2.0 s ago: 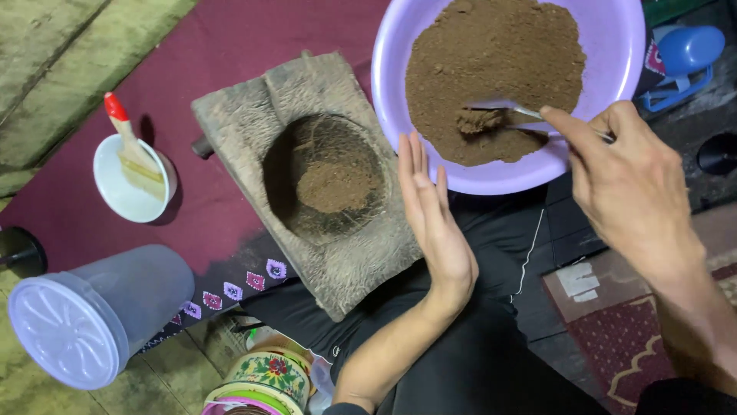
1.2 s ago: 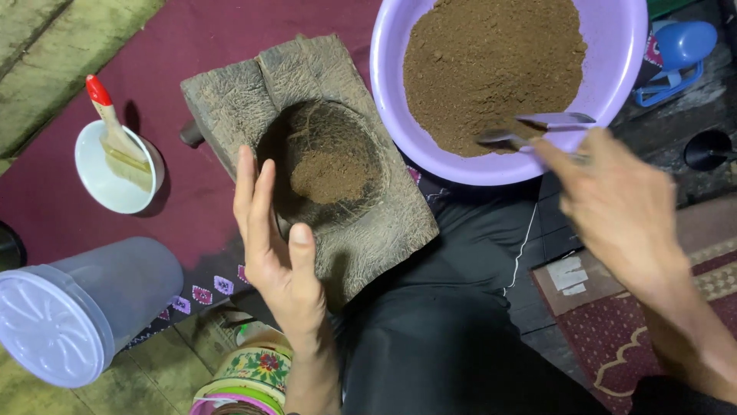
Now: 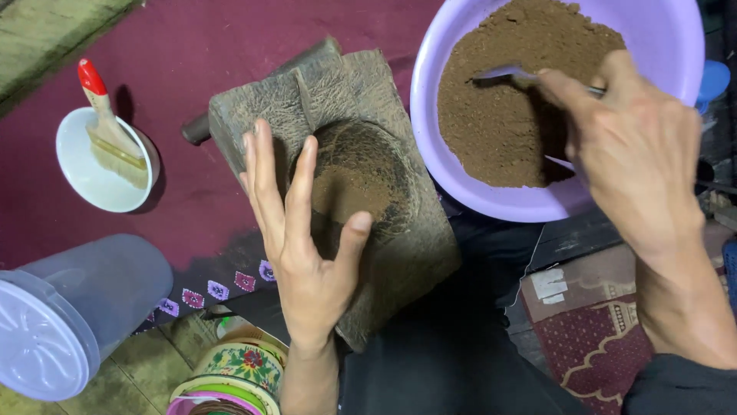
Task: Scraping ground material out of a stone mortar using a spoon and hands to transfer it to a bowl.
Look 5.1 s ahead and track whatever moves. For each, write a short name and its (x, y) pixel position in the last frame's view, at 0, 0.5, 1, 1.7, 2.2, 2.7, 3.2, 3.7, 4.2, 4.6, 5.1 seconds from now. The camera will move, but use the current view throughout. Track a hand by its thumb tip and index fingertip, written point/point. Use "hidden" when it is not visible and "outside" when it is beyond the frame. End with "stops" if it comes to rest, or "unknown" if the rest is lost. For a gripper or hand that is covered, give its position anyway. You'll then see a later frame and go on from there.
metal spoon: (532, 76) (531, 75) (577, 22) (563, 33) (524, 93) (520, 94) (505, 88) (530, 106) (400, 196) (404, 200) (388, 176)
left hand: (375, 211)/(312, 142) (375, 207)/(326, 141) (372, 216)/(323, 151) (379, 220)/(329, 156) (380, 217)/(326, 149) (380, 212)/(328, 148) (382, 215)/(329, 148) (269, 310)/(264, 191) (311, 245)/(263, 199) stops
right hand: (574, 88)/(551, 58) (566, 76)/(543, 56) (634, 38)/(610, 6) (601, 36)/(587, 17) (563, 104)/(533, 74) (548, 106)/(526, 77) (533, 89)/(515, 69) (558, 126)/(549, 97) (431, 190)/(399, 179) (448, 195)/(421, 183) (421, 170)/(391, 156)

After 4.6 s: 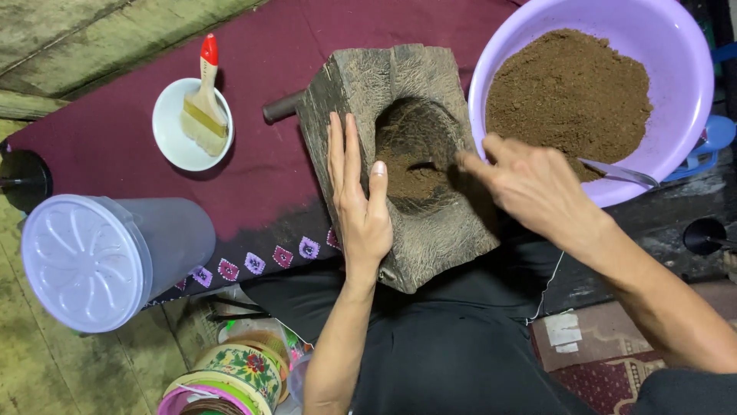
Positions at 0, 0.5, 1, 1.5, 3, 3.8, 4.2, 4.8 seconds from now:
metal spoon: (451, 167) (442, 141) (458, 115) (466, 162) (449, 168) (418, 160) (422, 163) (417, 170)
left hand: (377, 162)/(350, 116) (378, 163)/(350, 116) (380, 168)/(351, 119) (379, 163)/(354, 116) (380, 154)/(354, 108) (368, 137)/(357, 103) (371, 132)/(359, 100) (372, 133)/(353, 101)
right hand: (492, 164)/(469, 154) (472, 138)/(448, 124) (498, 103)/(464, 85) (500, 157)/(480, 144) (468, 161)/(476, 161) (433, 167)/(431, 159) (437, 165)/(436, 161) (425, 182)/(415, 173)

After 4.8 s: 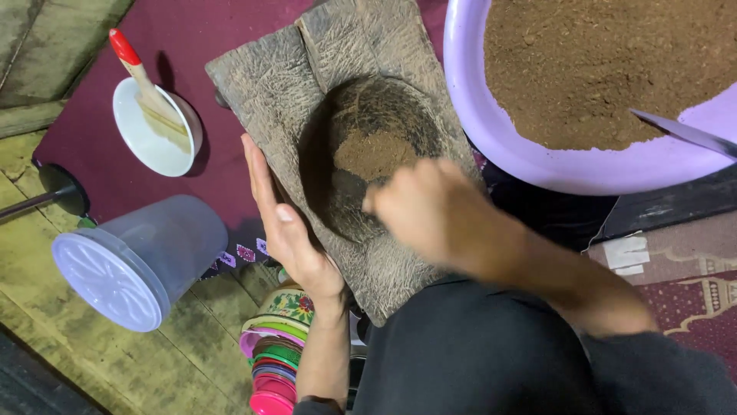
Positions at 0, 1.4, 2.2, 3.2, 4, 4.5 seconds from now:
metal spoon: (374, 194) (400, 189) (554, 186) (608, 107) (648, 54) (414, 173)
left hand: (280, 208)/(255, 148) (316, 252)/(267, 211) (415, 323)/(380, 240) outside/(271, 358) (289, 323)/(284, 226) (284, 314)/(287, 219)
right hand: (386, 210)/(373, 196) (432, 191)/(417, 168) (613, 198)/(598, 165) (637, 145)/(636, 100) (700, 96)/(691, 61) (455, 188)/(429, 162)

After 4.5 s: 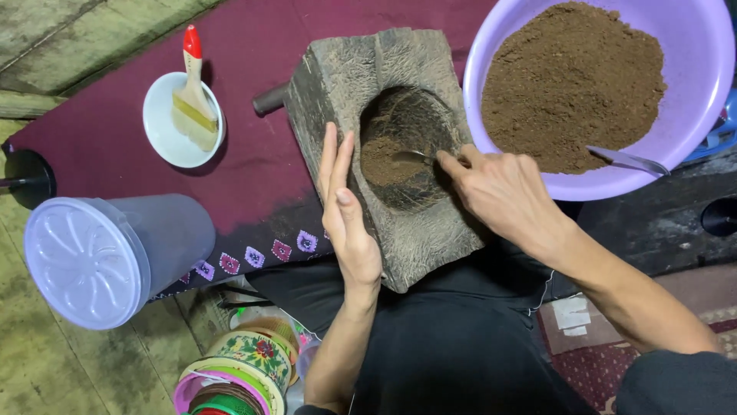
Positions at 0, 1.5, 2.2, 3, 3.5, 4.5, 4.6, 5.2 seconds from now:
metal spoon: (431, 158) (428, 146) (425, 144) (424, 140) (433, 166) (615, 130) (649, 115) (589, 129)
left hand: (340, 187)/(351, 129) (345, 185)/(352, 132) (340, 182)/(350, 126) (349, 174)/(355, 121) (348, 186)/(355, 130) (493, 181)/(484, 137) (515, 170)/(507, 127) (441, 266)/(451, 205)
right hand: (463, 173)/(444, 152) (451, 145)/(451, 138) (455, 136)/(439, 128) (463, 134)/(441, 127) (455, 167)/(443, 159) (653, 145)/(639, 125) (689, 133)/(676, 110) (628, 157)/(612, 127)

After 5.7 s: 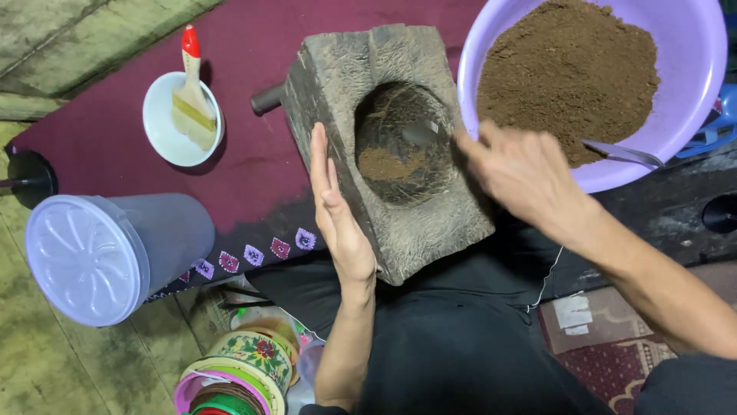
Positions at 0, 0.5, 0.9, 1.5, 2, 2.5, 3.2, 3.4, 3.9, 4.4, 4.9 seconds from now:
metal spoon: (447, 138) (412, 155) (410, 151) (395, 119) (388, 155) (408, 157) (405, 157) (414, 137) (434, 154) (435, 175) (542, 140)
left hand: (323, 189)/(315, 129) (357, 172)/(318, 127) (325, 168)/(310, 119) (320, 175)/(313, 117) (334, 179)/(323, 126) (358, 183)/(316, 136) (379, 181)/(334, 135) (375, 182)/(332, 135) (379, 178)/(333, 130) (348, 213)/(334, 153) (441, 233)/(418, 180)
right hand: (477, 151)/(464, 130) (450, 146)/(430, 142) (452, 140)/(431, 136) (430, 114)/(412, 107) (420, 149)/(403, 144) (438, 119)/(412, 107) (442, 147)/(416, 140) (461, 127)/(424, 115) (468, 147)/(440, 143) (466, 175)/(451, 168) (588, 152)/(559, 136)

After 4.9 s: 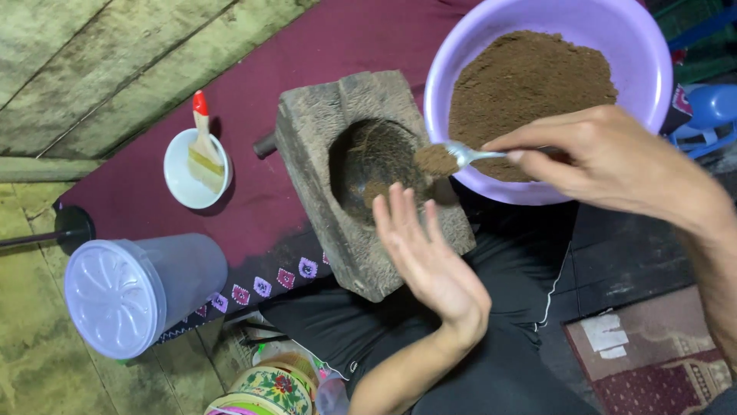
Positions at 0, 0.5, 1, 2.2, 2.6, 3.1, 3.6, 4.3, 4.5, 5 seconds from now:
metal spoon: (486, 154) (581, 110) (433, 191) (385, 193) (371, 200) (321, 180) (308, 179) (318, 160) (315, 173) (302, 183)
left hand: (395, 239)/(379, 196) (480, 184)/(484, 155) (360, 202)/(293, 164) (308, 242)/(267, 197) (304, 237)/(268, 199) (300, 227)/(269, 195) stops
right hand: (526, 162)/(502, 150) (626, 148)/(605, 109) (464, 187)/(454, 187) (406, 190)/(394, 178) (382, 193)/(376, 182) (325, 181)/(321, 170) (308, 170)/(305, 166) (319, 154)/(322, 147) (320, 171)/(321, 164) (303, 178)/(301, 174)

